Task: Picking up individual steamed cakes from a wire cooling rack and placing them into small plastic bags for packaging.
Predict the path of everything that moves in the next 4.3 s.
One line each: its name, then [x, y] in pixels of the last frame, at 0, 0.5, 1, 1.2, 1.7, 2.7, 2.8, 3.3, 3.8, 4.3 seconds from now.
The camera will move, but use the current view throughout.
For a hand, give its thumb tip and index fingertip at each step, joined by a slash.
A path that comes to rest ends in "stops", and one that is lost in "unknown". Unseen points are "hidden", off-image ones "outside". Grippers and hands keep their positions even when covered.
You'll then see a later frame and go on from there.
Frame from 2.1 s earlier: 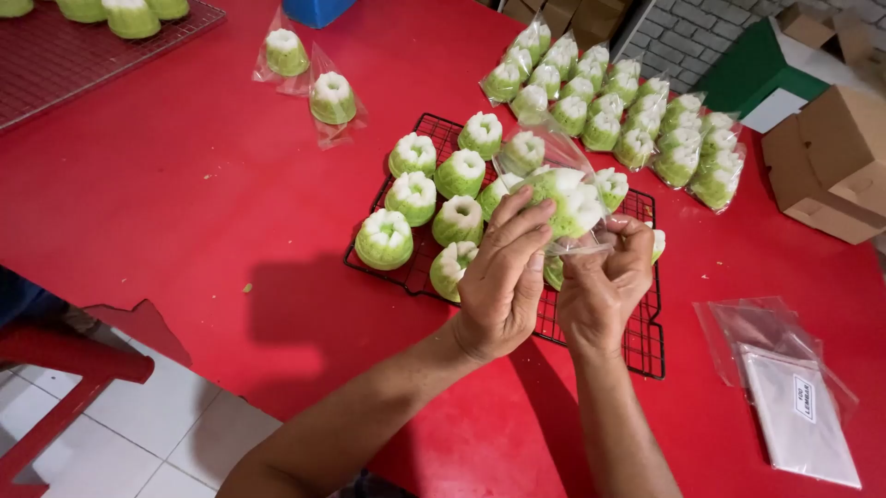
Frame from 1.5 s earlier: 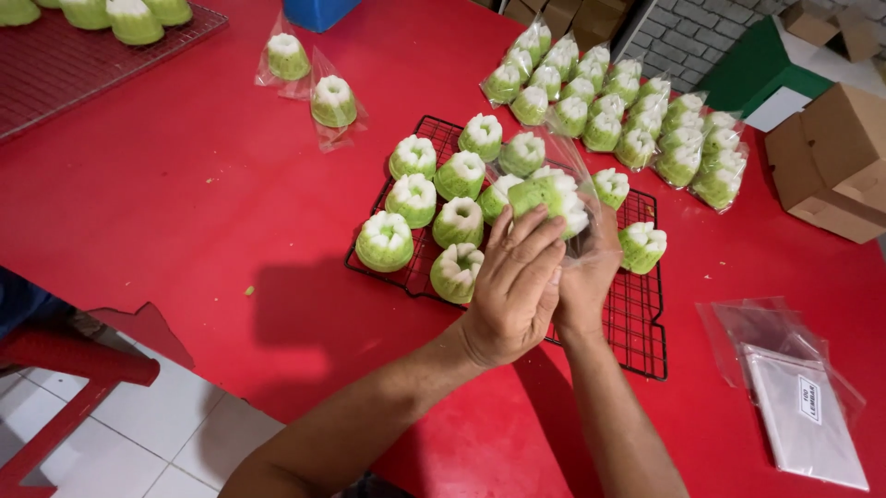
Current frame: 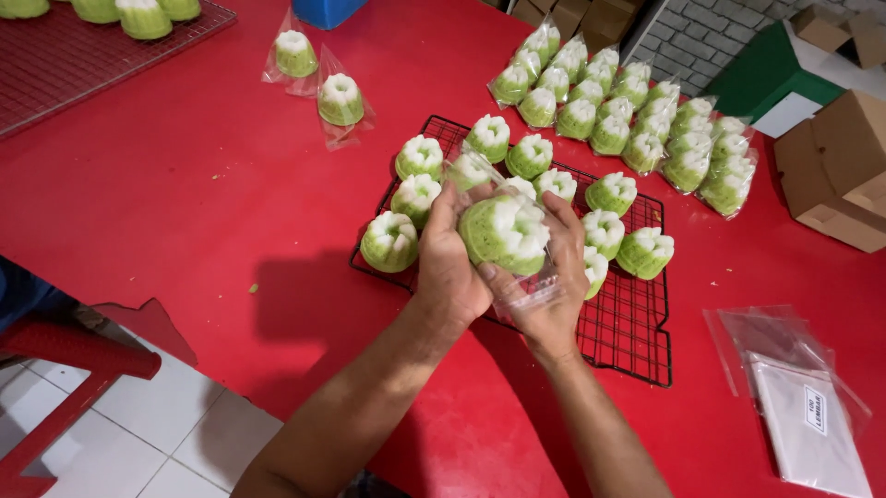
green and white cake in a clear bag: [504, 232] [515, 228] [502, 217] [517, 215] [515, 218] [514, 208] [519, 204] [508, 204] [506, 202] [486, 217]
left hand: [450, 181]/[491, 188] [451, 162]/[493, 185] [477, 151]/[518, 180] [473, 155]/[498, 159] [552, 285]/[462, 180] [519, 270]/[523, 225] [523, 273]/[529, 229] [529, 277]/[542, 234] [531, 276]/[550, 230] [441, 163]/[464, 158]
right hand: [484, 262]/[533, 213] [494, 257]/[545, 214] [485, 250]/[532, 201] [513, 246]/[546, 195] [501, 241]/[537, 205] [510, 242]/[554, 190] [504, 237]/[558, 190] [501, 233]/[526, 187] [504, 235]/[522, 184] [476, 251]/[523, 196]

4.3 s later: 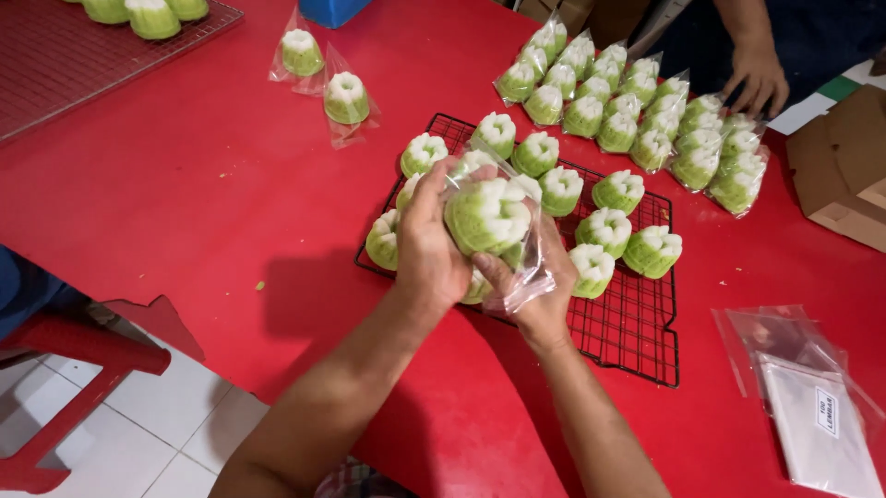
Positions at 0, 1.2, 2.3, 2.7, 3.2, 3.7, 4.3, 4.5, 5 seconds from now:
green and white cake in a clear bag: [487, 217] [522, 221] [544, 191] [546, 200] [548, 183] [555, 182] [518, 201] [539, 197] [546, 190]
left hand: [441, 163]/[465, 158] [506, 156]/[506, 145] [495, 219]/[450, 161] [531, 174]/[524, 156] [543, 251]/[509, 188] [550, 261]/[557, 217] [449, 174]/[461, 160] [518, 174]/[486, 135] [577, 267]/[584, 246]
right hand: [477, 251]/[524, 196] [506, 262]/[548, 193] [525, 223]/[547, 188] [508, 232]/[564, 175] [547, 229]/[552, 190] [552, 220]/[566, 176] [497, 230]/[532, 194] [498, 227]/[564, 178] [560, 248]/[575, 194]

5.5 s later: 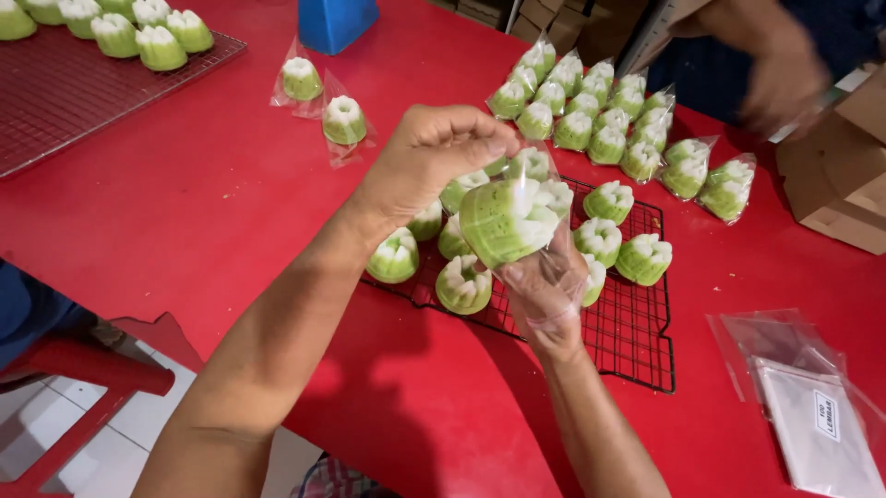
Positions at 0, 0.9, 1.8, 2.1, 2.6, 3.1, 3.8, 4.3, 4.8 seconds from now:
green and white cake in a clear bag: [509, 220] [522, 213] [528, 211] [509, 211] [378, 138] [282, 122] [288, 131] [309, 133] [309, 133]
clear plastic bag: [761, 349] [761, 349] [761, 349] [761, 349] [761, 349] [761, 349] [770, 348] [745, 343] [587, 329]
left hand: [512, 143]/[524, 133] [513, 192]/[513, 159] [505, 180]/[461, 168] [521, 188]/[507, 170] [372, 111]/[395, 111] [267, 99]/[278, 95] [277, 98]/[269, 115] [587, 277]/[559, 237] [572, 302]/[570, 307]
right hand: [503, 266]/[527, 193] [506, 250]/[543, 179] [511, 254]/[532, 195] [492, 248]/[519, 219] [426, 228]/[432, 162] [766, 274]/[777, 263] [717, 325]/[718, 329] [790, 321]/[755, 317] [728, 343]/[634, 300]

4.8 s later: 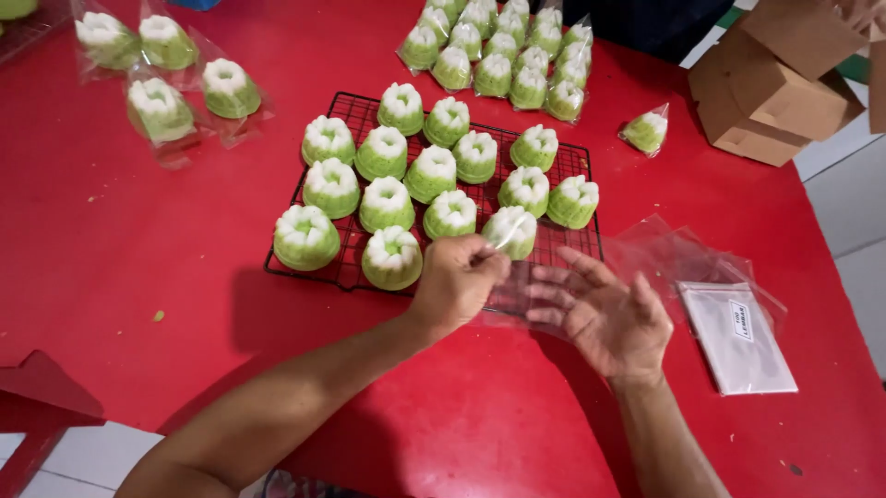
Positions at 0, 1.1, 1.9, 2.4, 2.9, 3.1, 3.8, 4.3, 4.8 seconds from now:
clear plastic bag: [523, 284] [549, 308] [586, 307] [594, 296] [589, 311] [596, 311] [534, 300] [437, 305] [418, 303]
left hand: [505, 260]/[504, 265] [529, 312]/[494, 323] [551, 306]/[525, 324] [533, 302]/[517, 313] [554, 324]/[525, 329] [533, 304]/[521, 301] [519, 391]/[498, 325] [374, 282]/[395, 225] [405, 309]/[398, 220]
right hand: [650, 281]/[561, 250] [602, 320]/[615, 257] [642, 344]/[678, 302] [663, 352]/[705, 337] [572, 340]/[577, 338] [594, 332]/[598, 332] [574, 301]/[563, 304] [469, 404]/[450, 364] [416, 390]/[405, 325]

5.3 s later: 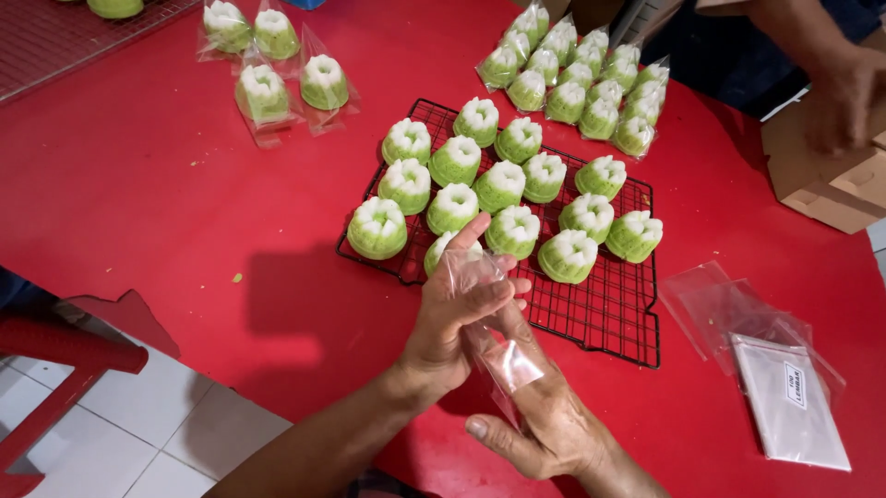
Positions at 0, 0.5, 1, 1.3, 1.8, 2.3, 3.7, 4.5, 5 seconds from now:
clear plastic bag: [494, 329] [491, 319] [483, 298] [482, 280] [484, 274] [487, 267] [499, 252] [451, 246] [508, 250]
green and white steamed cake: [568, 256] [568, 256] [568, 256] [569, 254] [567, 254] [623, 342] [581, 308] [608, 289] [592, 284]
left hand: [502, 290]/[481, 217] [512, 288]/[490, 238] [452, 240]/[449, 226] [437, 215]/[440, 200] [435, 208]/[435, 186] [442, 219]/[435, 174] [447, 208]/[452, 158] [381, 177]/[415, 135] [463, 198]/[471, 161]
right hand: [470, 420]/[472, 324] [464, 420]/[496, 295] [562, 350]/[561, 316] [558, 271]/[609, 253] [551, 269]/[590, 246] [643, 396]/[622, 328] [560, 354]/[607, 285] [593, 315]/[616, 285] [514, 413]/[565, 353]

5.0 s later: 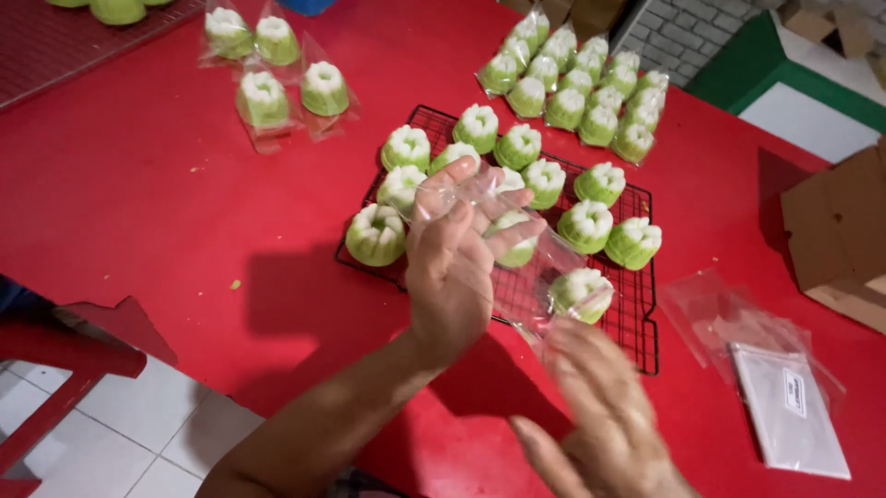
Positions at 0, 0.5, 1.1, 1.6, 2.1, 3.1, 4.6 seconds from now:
clear plastic bag: [505, 260] [522, 289] [527, 291] [507, 269] [519, 267] [500, 270] [523, 216]
green and white steamed cake: [581, 295] [581, 295] [581, 295] [583, 295] [632, 348] [604, 363] [579, 292]
left hand: [461, 209]/[469, 171] [457, 216]/[475, 158] [516, 222]/[496, 204] [477, 184]/[467, 177] [455, 193]/[473, 170] [399, 216]/[471, 159] [540, 201]/[482, 133]
right hand: [511, 424]/[561, 365] [517, 365]/[498, 294] [549, 394]/[553, 328] [562, 315]/[597, 282] [608, 390]/[639, 329] [599, 420]/[605, 343] [539, 321]/[612, 259]

